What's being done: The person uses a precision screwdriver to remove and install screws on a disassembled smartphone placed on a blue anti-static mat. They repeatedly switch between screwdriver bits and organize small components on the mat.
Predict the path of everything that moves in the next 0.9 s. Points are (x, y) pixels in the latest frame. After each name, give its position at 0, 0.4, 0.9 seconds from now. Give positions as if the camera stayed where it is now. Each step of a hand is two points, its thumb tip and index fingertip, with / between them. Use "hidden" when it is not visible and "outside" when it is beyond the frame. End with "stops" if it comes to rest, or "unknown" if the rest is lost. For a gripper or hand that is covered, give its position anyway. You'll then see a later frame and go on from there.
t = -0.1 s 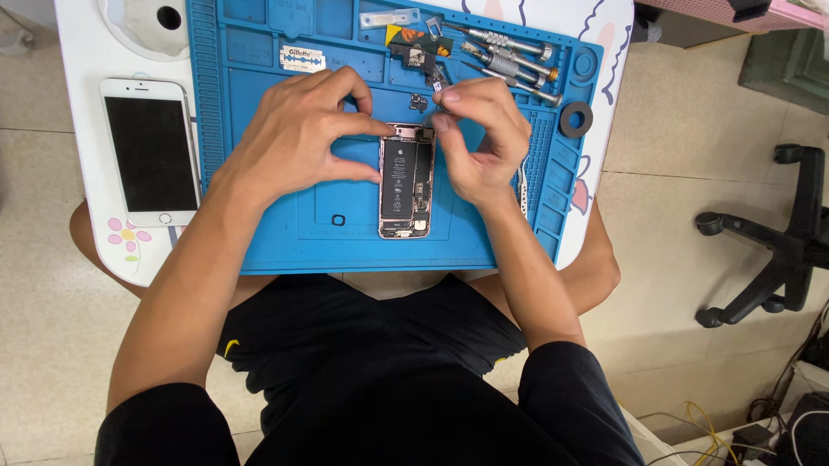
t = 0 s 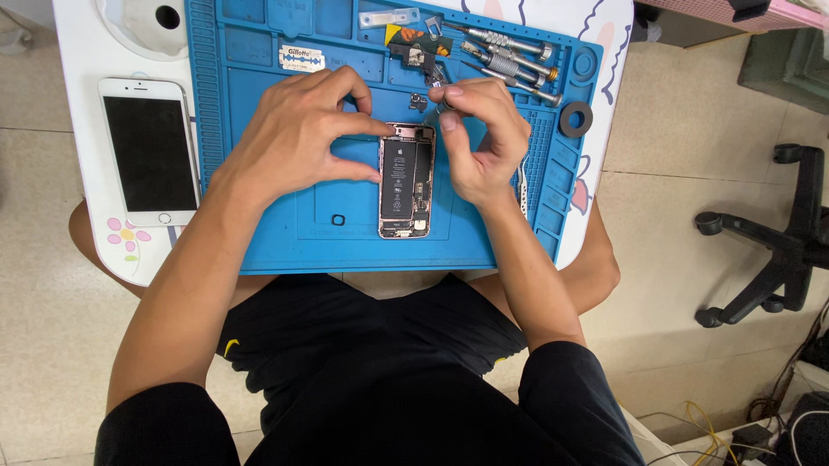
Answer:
right hand: (445, 111)/(446, 99) (435, 108)/(455, 88) (447, 106)/(476, 80)

